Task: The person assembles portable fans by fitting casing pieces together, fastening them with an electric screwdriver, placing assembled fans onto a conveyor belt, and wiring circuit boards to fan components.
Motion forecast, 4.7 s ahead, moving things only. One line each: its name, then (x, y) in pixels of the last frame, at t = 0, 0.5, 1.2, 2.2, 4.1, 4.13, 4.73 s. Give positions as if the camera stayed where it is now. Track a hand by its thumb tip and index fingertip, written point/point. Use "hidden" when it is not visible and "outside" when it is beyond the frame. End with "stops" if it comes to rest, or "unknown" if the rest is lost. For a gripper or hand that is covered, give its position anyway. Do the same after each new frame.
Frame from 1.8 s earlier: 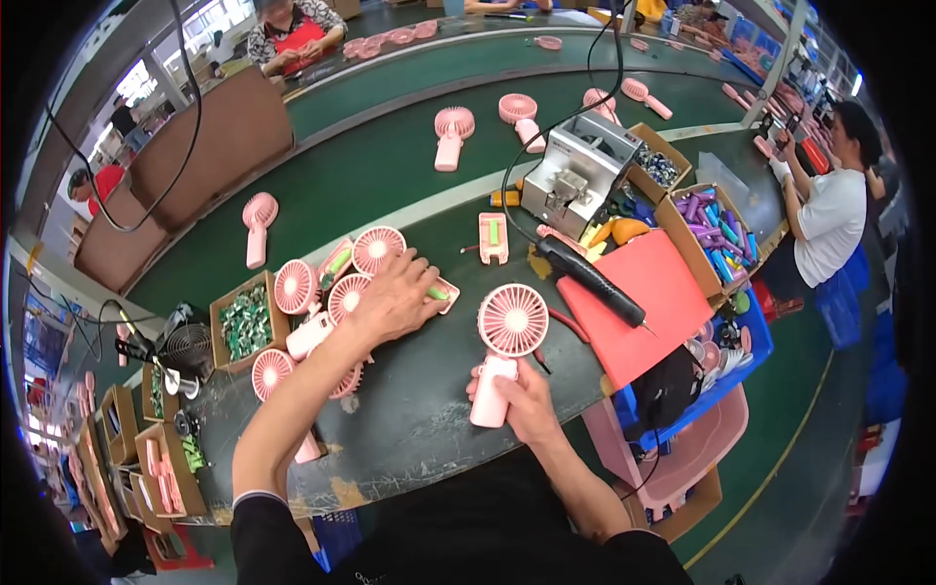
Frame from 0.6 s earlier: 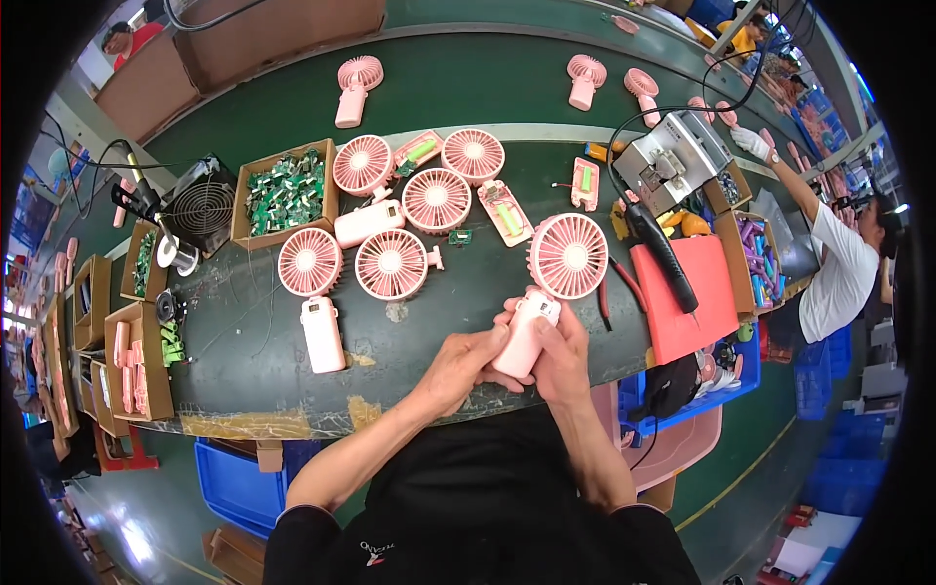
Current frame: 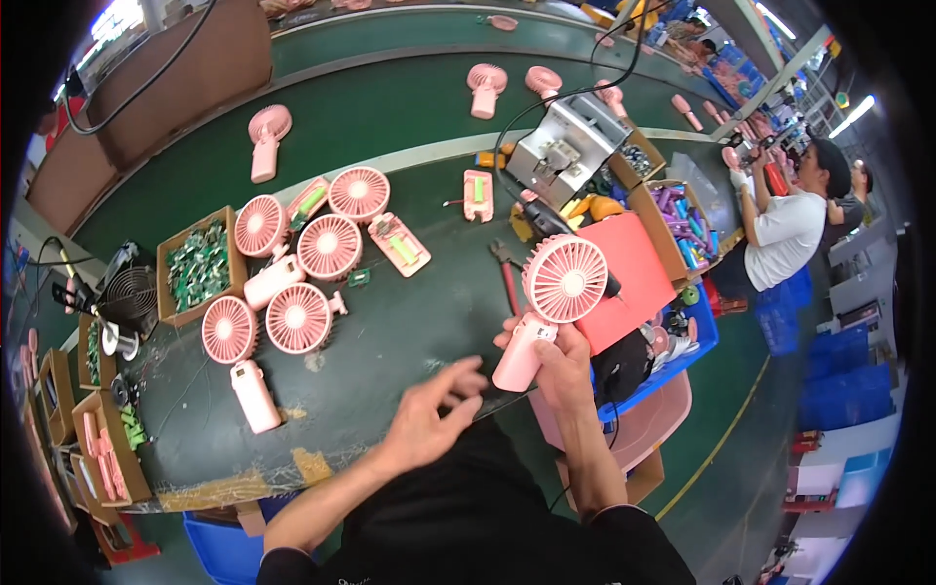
pink fan with round grille head: (565, 278) (481, 292) (481, 302) (257, 335) (285, 367) (282, 366) (319, 361)
pink handle cover: (524, 354) (463, 369) (439, 359) (298, 408) (315, 425) (312, 424) (330, 423)
left hand: (478, 399)/(476, 366) (475, 394)/(478, 389) (444, 378)/(423, 331) (315, 400)/(302, 378) (338, 419)/(325, 404) (335, 418)/(323, 403) (350, 416)/(339, 404)
right hand: (536, 345)/(523, 316) (469, 362)/(453, 341) (440, 369)/(445, 343) (429, 304)/(425, 297) (388, 335)/(391, 332) (385, 336)/(388, 333) (620, 128)/(620, 130)

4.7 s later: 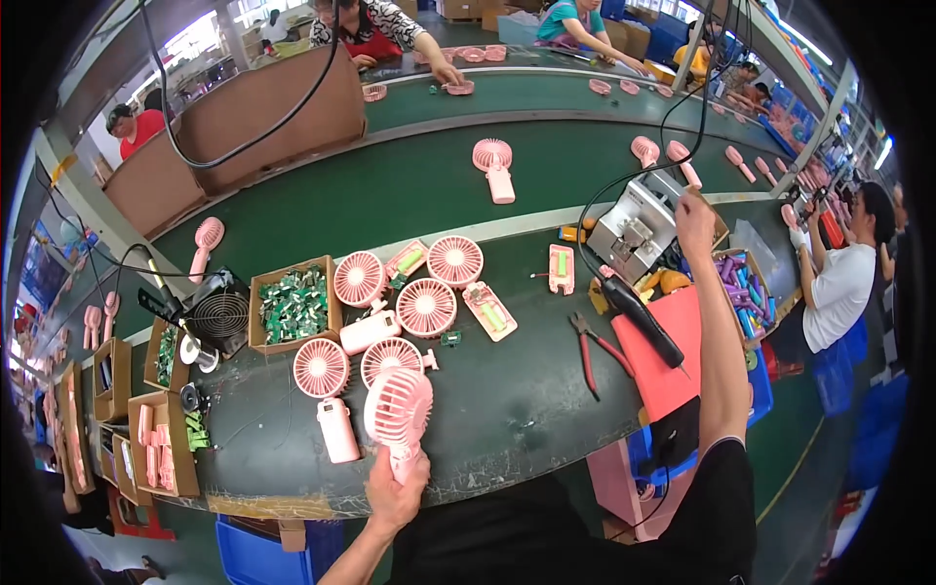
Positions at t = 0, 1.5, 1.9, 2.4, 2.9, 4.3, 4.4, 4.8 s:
pink fan with round grille head: (399, 408) (522, 386) (514, 392) (525, 389) (526, 396) (496, 397) (492, 402) (494, 410)
pink handle cover: (402, 464) (471, 409) (460, 405) (480, 406) (486, 405) (350, 319) stops
left hand: (423, 460)/(413, 448) (473, 431)/(464, 398) (464, 430)/(451, 403) (477, 425)/(465, 403) (477, 420)/(467, 405) (477, 441)/(473, 431) (470, 430)/(476, 436) (465, 427)/(480, 437)
right hand: (680, 199)/(680, 201) (524, 415)/(504, 368) (524, 411)/(502, 379) (539, 410)/(511, 373) (543, 414)/(504, 373) (519, 420)/(475, 382) (514, 425)/(468, 388) (515, 433)/(470, 397)

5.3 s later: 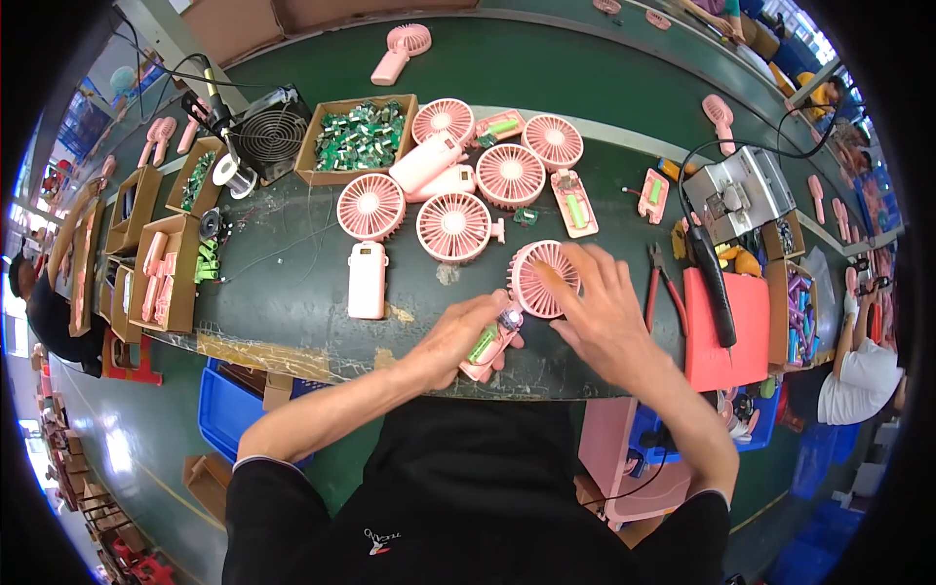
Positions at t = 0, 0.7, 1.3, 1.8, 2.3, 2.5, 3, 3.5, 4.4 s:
pink fan with round grille head: (544, 279) (537, 267) (546, 253) (542, 254) (538, 253) (528, 252) (535, 252) stops
pink casing half with green battery: (488, 342) (492, 346) (552, 367) (561, 359) (591, 315) stops
red-handled pliers: (663, 284) (663, 284) (663, 284) (663, 284) (663, 284) (673, 293) (700, 318) (578, 345) (569, 338)
small green circuit board: (509, 319) (531, 311) (547, 305) (557, 315) (561, 313) (536, 309) (547, 312) (542, 310) (542, 307)
left hand: (505, 297)/(516, 321) (493, 300)/(514, 319) (525, 351)/(523, 351) (546, 326)/(556, 306) (541, 324)/(546, 318) (522, 315)/(528, 312) (530, 324)/(541, 315) stops
right hand: (559, 327)/(540, 276) (512, 330)/(509, 312) (558, 311)/(557, 303) (561, 336)/(577, 299) (626, 320)/(637, 285) (636, 291)/(645, 272) (682, 320)/(690, 310) (589, 368)/(588, 358) (580, 361)/(579, 350)

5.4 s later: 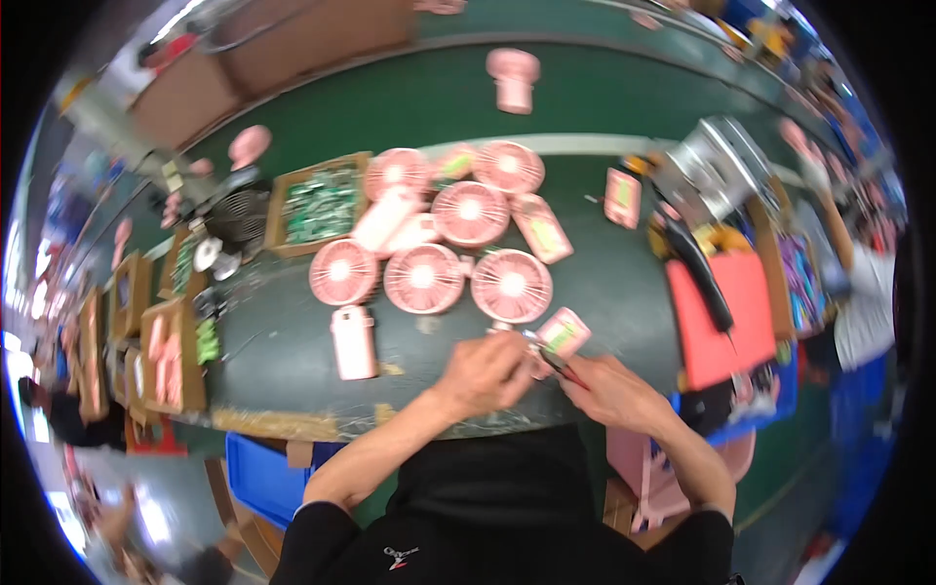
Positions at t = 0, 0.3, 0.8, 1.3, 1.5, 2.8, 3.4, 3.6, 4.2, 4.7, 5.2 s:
pink fan with round grille head: (512, 285) (531, 290) (534, 281) (539, 280) (541, 279) (520, 289) (519, 287) (519, 288) (516, 291) (511, 291) (552, 356)
red-handled pliers: (559, 364) (586, 370) (598, 357) (617, 348) (623, 348) (647, 300) (655, 309) (655, 309) (655, 309) (655, 309) hidden
small green circuit board: hidden hidden hidden hidden hidden (574, 334) (573, 349) (580, 347) (576, 342) (573, 338) (603, 315)
left hand: (529, 358)/(529, 350) (563, 366)/(547, 355) (581, 357)/(566, 340) (593, 351)/(582, 331) (597, 347)/(588, 329) (567, 369)/(575, 343) (531, 351)/(545, 319) (538, 338)/(546, 315) (529, 346)/(535, 331) (531, 348)/(532, 332) (578, 334)/(583, 323)
right hand: (568, 384)/(566, 371) (582, 383)/(585, 383) (587, 364)/(585, 363) (603, 356)/(601, 352) (607, 356)/(606, 351) (641, 297)/(654, 275) (562, 351)/(575, 335) (569, 351)/(577, 338) (575, 351)/(566, 329) (566, 352)/(565, 331) (604, 305)/(599, 314)

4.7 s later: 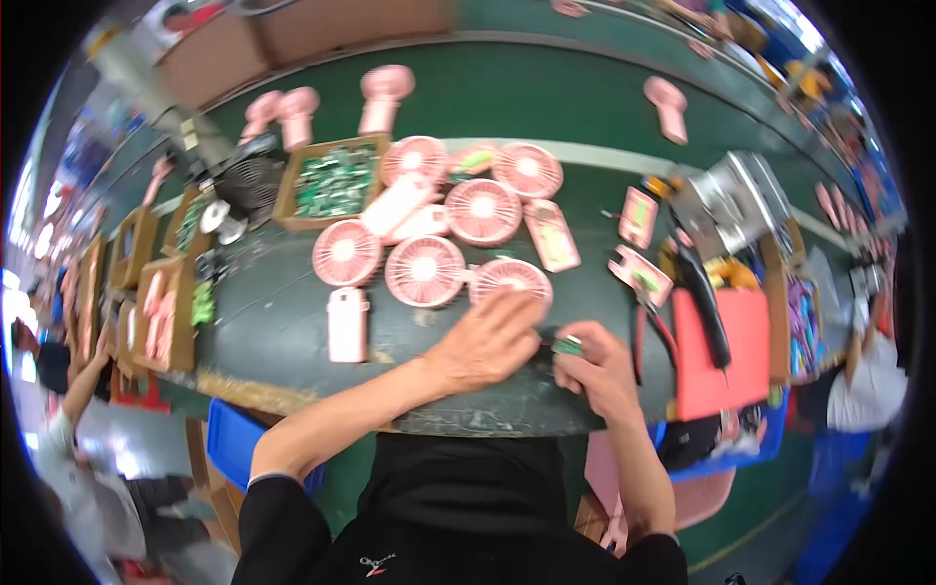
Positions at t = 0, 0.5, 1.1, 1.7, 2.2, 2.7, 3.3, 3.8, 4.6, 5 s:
pink fan with round grille head: (510, 291) (543, 361) (492, 407) (402, 438) (399, 461) (350, 424) (335, 371) (280, 308) (246, 278) (244, 278)
small green circuit board: (566, 347) (599, 328) (499, 304) (345, 392) (364, 401) (336, 320) (334, 294) (287, 247) (260, 225) (258, 226)
left hand: (523, 351)/(526, 335) (572, 344)/(578, 333) (479, 344)/(485, 345) (368, 393)/(376, 393) (384, 430)/(393, 416) (328, 358)/(345, 357) (322, 312)/(334, 309) (270, 263)/(279, 266) (239, 236)/(248, 240) (236, 235)/(244, 239)
right hand: (558, 359)/(559, 338) (601, 318)/(596, 326) (494, 317)/(494, 311) (348, 399)/(344, 389) (370, 405)/(364, 396) (340, 334)/(343, 321) (339, 294)/(341, 286) (289, 242)/(299, 241) (261, 223)/(266, 221) (263, 223)/(266, 221)

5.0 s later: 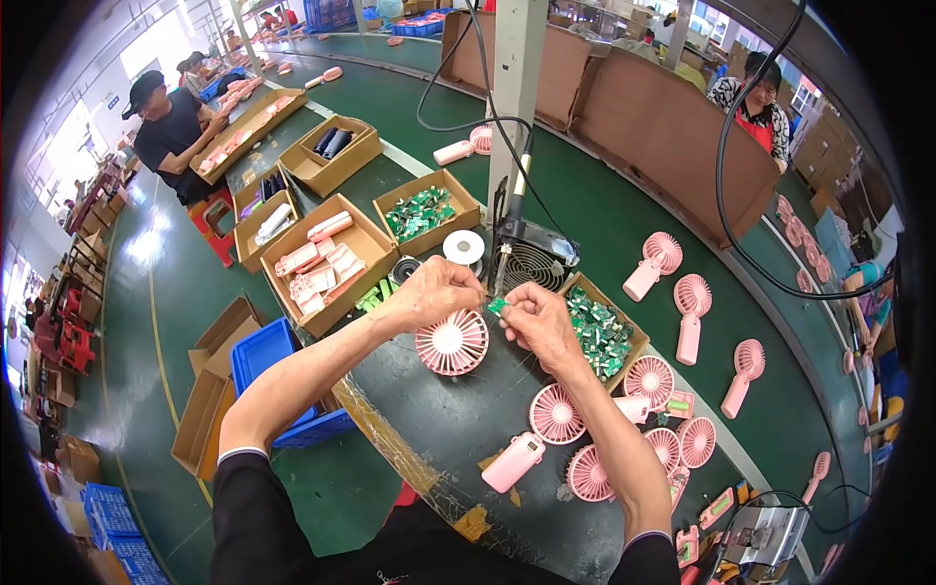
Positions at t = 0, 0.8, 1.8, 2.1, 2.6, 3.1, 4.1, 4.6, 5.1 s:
pink fan with round grille head: (450, 341) (453, 339) (472, 348) (474, 344) (468, 354) (403, 408) (426, 394) (424, 393) (398, 404)
small green circuit board: (496, 306) (497, 305) (497, 305) (501, 301) (514, 316) (477, 354) hidden hidden hidden
left hand: (476, 300)/(476, 306) (477, 299)/(475, 304) (479, 301)/(483, 304) (481, 298)/(485, 301) (472, 308)/(474, 310) (415, 367)/(420, 370) (431, 356)/(437, 358) (425, 357)/(434, 355) (406, 361)/(411, 365)
right hand: (504, 311)/(505, 307) (503, 309)/(507, 306) (504, 310)/(505, 308) (508, 305)/(509, 303) (524, 320)/(525, 313) (489, 361)/(497, 359) (628, 316)/(628, 313) (642, 312)/(635, 296) (580, 350)/(581, 338)

